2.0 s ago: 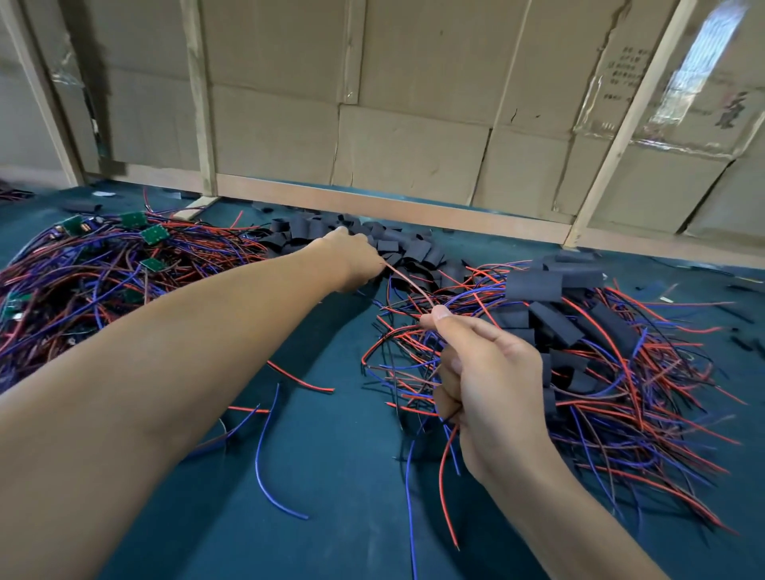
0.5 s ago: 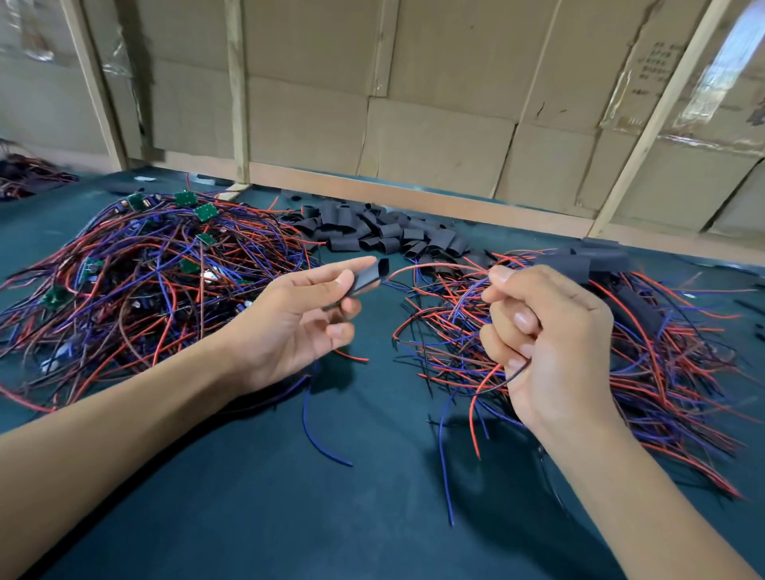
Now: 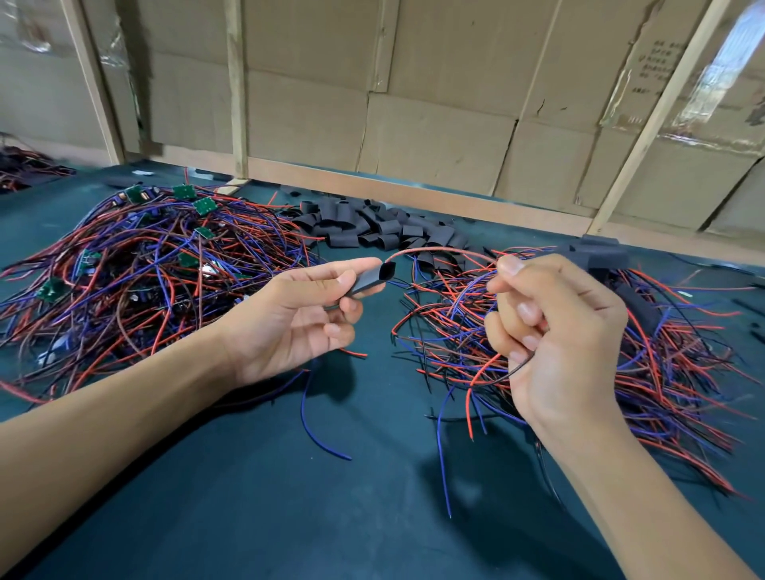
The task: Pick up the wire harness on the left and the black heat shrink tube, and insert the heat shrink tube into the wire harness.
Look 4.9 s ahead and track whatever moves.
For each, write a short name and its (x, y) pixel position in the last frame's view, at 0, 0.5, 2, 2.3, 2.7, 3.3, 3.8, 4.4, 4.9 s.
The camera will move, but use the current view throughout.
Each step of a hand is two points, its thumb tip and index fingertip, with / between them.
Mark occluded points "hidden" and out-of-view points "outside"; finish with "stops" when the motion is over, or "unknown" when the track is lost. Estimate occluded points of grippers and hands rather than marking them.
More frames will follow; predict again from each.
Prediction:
wire harness with green circuit board: (504, 341) (469, 376) (394, 322) (390, 314) (389, 325) (380, 324) (539, 274) (549, 270) (551, 271)
black heat shrink tube: (371, 277) (376, 290) (366, 321) (360, 316) (368, 325) (374, 324) (537, 274) (549, 270) (551, 271)
left hand: (354, 287)/(382, 270) (374, 303)/(376, 293) (375, 315)/(346, 324) (367, 296)/(337, 313) (372, 312)/(346, 320) (381, 321)/(361, 306) (305, 285)/(310, 274) (291, 288)/(288, 269) (320, 258)/(312, 234)
right hand: (498, 269)/(503, 310) (421, 296)/(418, 317) (398, 314)/(402, 316) (401, 327)/(392, 322) (385, 331)/(390, 328) (389, 320)/(383, 305) (565, 269)/(547, 256) (572, 271)/(558, 253) (412, 338)/(390, 333)

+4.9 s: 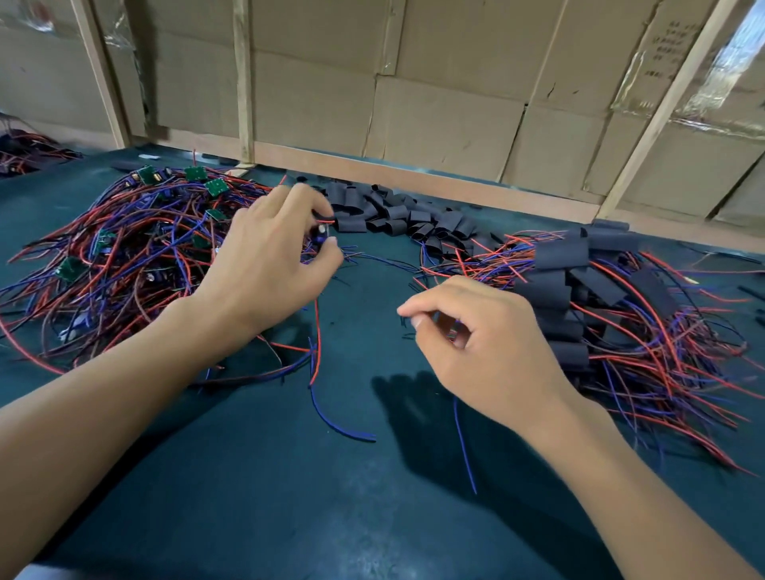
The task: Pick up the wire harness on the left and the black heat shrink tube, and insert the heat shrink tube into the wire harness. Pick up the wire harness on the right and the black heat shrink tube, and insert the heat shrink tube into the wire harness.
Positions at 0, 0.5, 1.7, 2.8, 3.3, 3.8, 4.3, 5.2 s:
wire harness with green circuit board: (318, 237) (437, 298) (476, 312) (484, 366) (495, 361) (498, 368) (483, 380) (428, 287)
black heat shrink tube: hidden hidden hidden (386, 260) (382, 262) (395, 263) (398, 290) (382, 262)
left hand: (333, 239)/(325, 215) (426, 316)/(443, 267) (388, 228)/(389, 189) (390, 280)/(376, 219) (387, 282)/(384, 234) (394, 286)/(396, 239) (403, 296)/(414, 284) (384, 282)/(389, 228)
right hand: (425, 317)/(403, 312) (446, 268)/(427, 261) (459, 263)/(429, 275) (450, 280)/(438, 309) (461, 267)/(445, 296) (450, 295)/(447, 323) (430, 288)/(420, 315) (440, 294)/(441, 296)

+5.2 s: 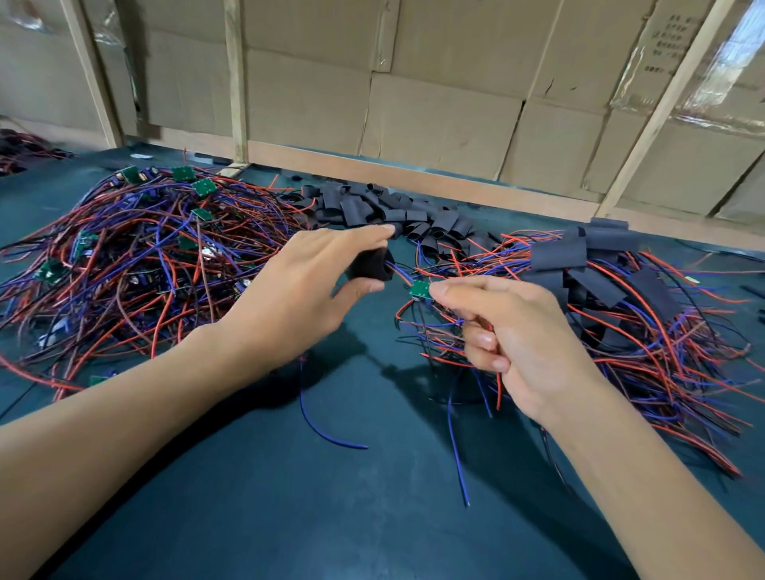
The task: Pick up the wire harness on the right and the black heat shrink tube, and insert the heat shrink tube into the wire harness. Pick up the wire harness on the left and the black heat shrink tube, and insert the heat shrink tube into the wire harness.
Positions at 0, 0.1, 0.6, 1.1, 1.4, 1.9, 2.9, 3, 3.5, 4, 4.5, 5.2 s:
wire harness with green circuit board: (420, 289) (420, 285) (417, 290) (429, 296) (422, 297) (521, 228) (581, 285) (581, 285) (581, 285) (581, 285) hidden hidden
black heat shrink tube: (372, 264) (382, 275) (399, 293) (413, 299) (450, 274) (521, 227) (581, 285) stops
wire harness with green circuit board: hidden hidden hidden hidden hidden hidden hidden hidden hidden hidden (308, 235) (490, 289)
wire harness with green circuit board: hidden hidden hidden hidden hidden hidden (378, 279) (394, 283) (406, 302) (391, 336) (391, 344) (391, 344)
left hand: (375, 285)/(380, 229) (384, 289)/(393, 238) (401, 299)/(420, 249) (400, 298)/(438, 255) (394, 298)/(441, 251) (350, 247)/(358, 201) (374, 273)/(370, 269) (395, 277)/(385, 275) (413, 315)/(422, 276) (388, 293)/(380, 271) (310, 33)/(351, 58) (366, 219)/(365, 223)
right hand: (433, 297)/(433, 298) (434, 292)/(432, 293) (431, 289)/(434, 292) (423, 291)/(427, 284) (423, 291)/(427, 274) (545, 233)/(561, 219) (430, 315)/(415, 309) (404, 326)/(402, 312) (417, 292)/(405, 313) (457, 262)/(437, 284) (438, 278)/(474, 214) (487, 240)/(453, 260)

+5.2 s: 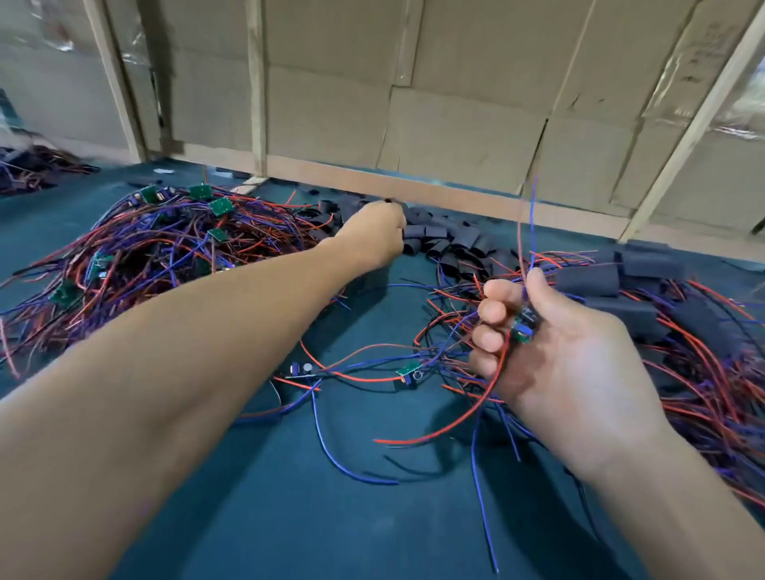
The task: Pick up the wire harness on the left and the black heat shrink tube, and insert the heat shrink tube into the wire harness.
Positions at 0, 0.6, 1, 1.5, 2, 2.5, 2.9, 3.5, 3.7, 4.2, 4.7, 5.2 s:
wire harness with green circuit board: (524, 324) (514, 350) (496, 362) (510, 378) (506, 404) (500, 416) (500, 422) (492, 310) (476, 316) (447, 308) (442, 322) (441, 339)
black heat shrink tube: hidden hidden hidden (387, 309) (398, 317) (401, 322) (399, 327) (351, 270) (379, 294) (417, 318) (426, 331) hidden
left hand: (385, 237)/(384, 241) (414, 258)/(399, 259) (402, 276)/(399, 248) (388, 329)/(396, 257) (398, 333)/(407, 265) (401, 339)/(413, 269) (400, 328)/(421, 283) (350, 274)/(360, 247) (374, 297)/(385, 264) (410, 322)/(432, 264) (419, 332)/(448, 280) (422, 330)/(454, 284)
right hand: (519, 269)/(483, 292) (515, 298)/(493, 302) (506, 286)/(479, 316) (473, 298)/(460, 330) (473, 310)/(479, 346) (463, 329)/(485, 363) (449, 328)/(459, 358) (470, 321)/(485, 323) (455, 323)/(465, 323) (454, 318)/(454, 316) (446, 325)/(456, 329) (443, 330)/(451, 334)

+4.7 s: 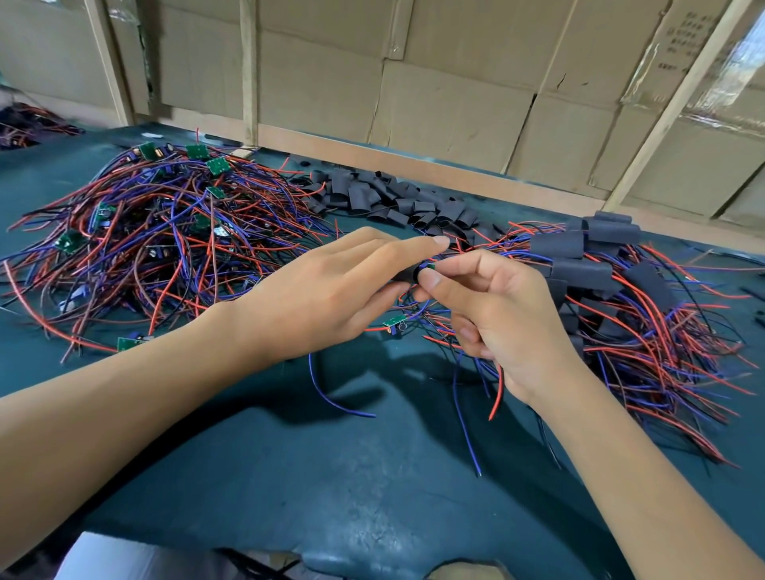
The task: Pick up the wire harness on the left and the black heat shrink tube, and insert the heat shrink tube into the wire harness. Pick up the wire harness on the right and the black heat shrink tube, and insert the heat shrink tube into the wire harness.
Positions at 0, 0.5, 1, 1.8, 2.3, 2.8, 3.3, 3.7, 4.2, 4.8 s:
wire harness with green circuit board: (424, 271) (423, 286) (439, 288) (566, 243) hidden hidden hidden hidden hidden hidden
black heat shrink tube: (409, 274) hidden hidden (565, 243) (562, 245) hidden hidden hidden hidden hidden
wire harness with green circuit board: (394, 323) (394, 323) (394, 323) (393, 308) (383, 225) (482, 209) (565, 276) (521, 295) (436, 304) (419, 295)
left hand: (403, 280)/(431, 232) (406, 277)/(435, 235) (408, 284)/(443, 235) (396, 315)/(412, 273) (378, 237)/(381, 167) (400, 275)/(413, 240) (311, 231)/(303, 196) (334, 236)/(325, 218) (347, 220)/(362, 206) (357, 231)/(357, 223)
right hand: (428, 274)/(436, 279) (424, 279)/(432, 282) (411, 285)/(420, 279) (596, 226)/(597, 243) (430, 263)/(438, 249) (507, 221)/(490, 209) (582, 191)/(576, 230) (535, 209)/(521, 246) (434, 271)/(408, 279) (419, 267)/(400, 282)

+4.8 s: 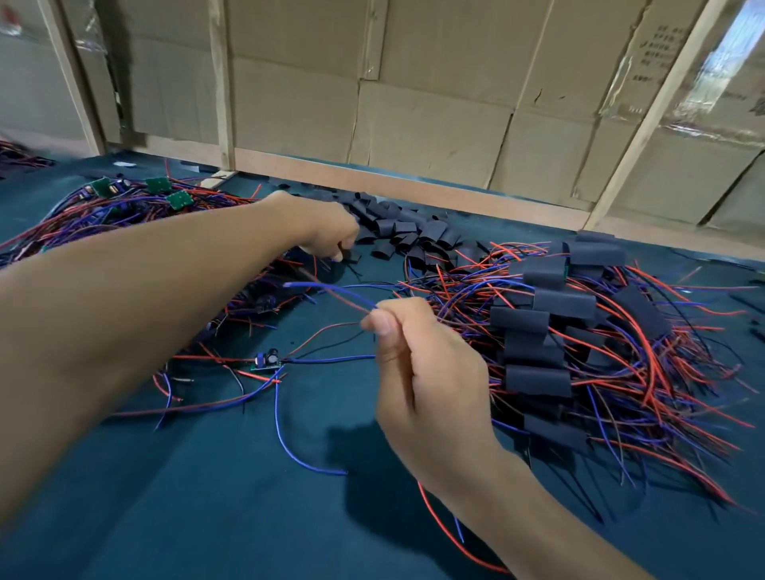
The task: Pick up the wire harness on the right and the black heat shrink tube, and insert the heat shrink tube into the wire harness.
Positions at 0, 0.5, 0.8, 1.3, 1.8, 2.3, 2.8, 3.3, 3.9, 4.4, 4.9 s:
wire harness with green circuit board: (388, 341) (441, 377) (451, 396) (448, 399) (444, 408) (448, 404) (413, 364) (418, 332) (394, 312) (393, 303) (399, 310)
black heat shrink tube: hidden (368, 272) (366, 300) (366, 297) (365, 288) (367, 298) (355, 293) (343, 287) (375, 302) (378, 295) (382, 300)
left hand: (336, 257)/(336, 248) (367, 288)/(367, 264) (358, 321)/(360, 290) (362, 318)/(366, 279) (357, 311)/(360, 267) (359, 316)/(368, 278) (336, 294)/(344, 288) (327, 296)/(335, 268) (356, 309)/(366, 279) (355, 310)/(374, 271) (363, 314)/(379, 269)
right hand: (385, 312)/(370, 323) (451, 272)/(413, 302) (458, 261)/(443, 326) (422, 282)/(459, 339) (414, 282)/(454, 344) (428, 291)/(457, 354) (369, 331)/(395, 357) (403, 309)/(418, 329) (407, 311)/(409, 311) (404, 312)/(400, 308) (397, 314)/(408, 318)

